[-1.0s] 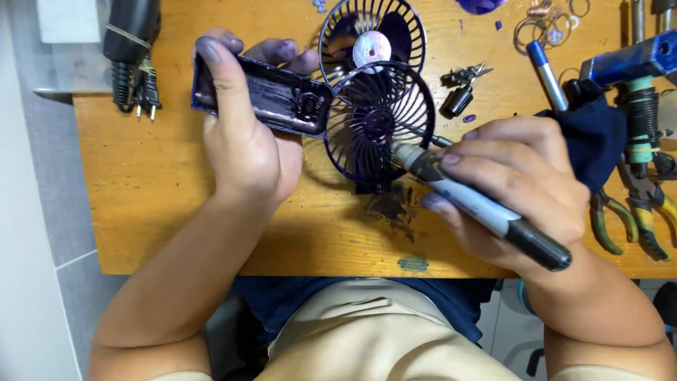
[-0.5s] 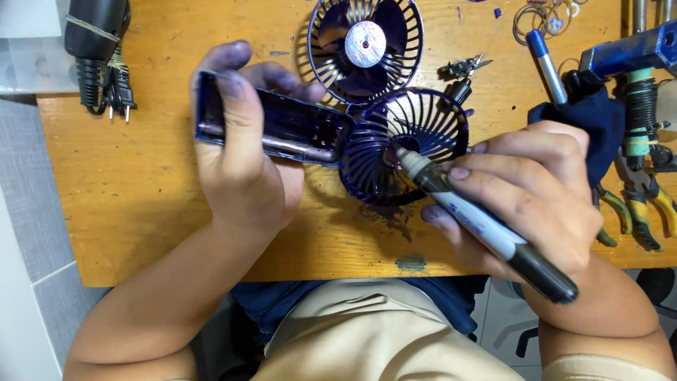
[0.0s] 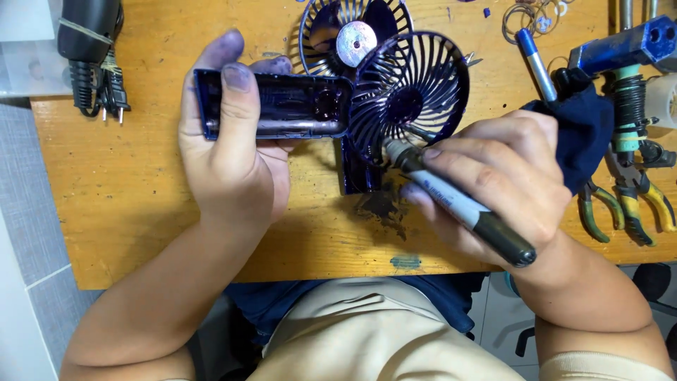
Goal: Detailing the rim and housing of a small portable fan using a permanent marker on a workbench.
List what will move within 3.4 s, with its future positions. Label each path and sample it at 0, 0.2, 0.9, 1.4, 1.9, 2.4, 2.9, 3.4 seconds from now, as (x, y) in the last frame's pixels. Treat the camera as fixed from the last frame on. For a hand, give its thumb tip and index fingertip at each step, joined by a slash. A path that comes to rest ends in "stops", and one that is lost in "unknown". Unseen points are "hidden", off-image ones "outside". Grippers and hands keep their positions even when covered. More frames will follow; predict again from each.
black and grey permanent marker: (460, 204) (493, 200) (464, 204) (466, 200) (470, 197) (483, 191) (484, 190) (486, 195)
left hand: (235, 73)/(234, 41) (235, 75)/(234, 62) (239, 77)/(238, 67) (237, 72)/(234, 63) (236, 63)/(231, 59) (241, 65)/(236, 59) (241, 61)/(235, 56) (240, 54)/(234, 49)
right hand: (409, 195)/(426, 160) (431, 194)/(450, 158) (419, 202)/(428, 165) (423, 198)/(433, 163) (430, 198)/(433, 164) (431, 193)/(437, 154) (436, 197)/(441, 164) (440, 198)/(441, 168)

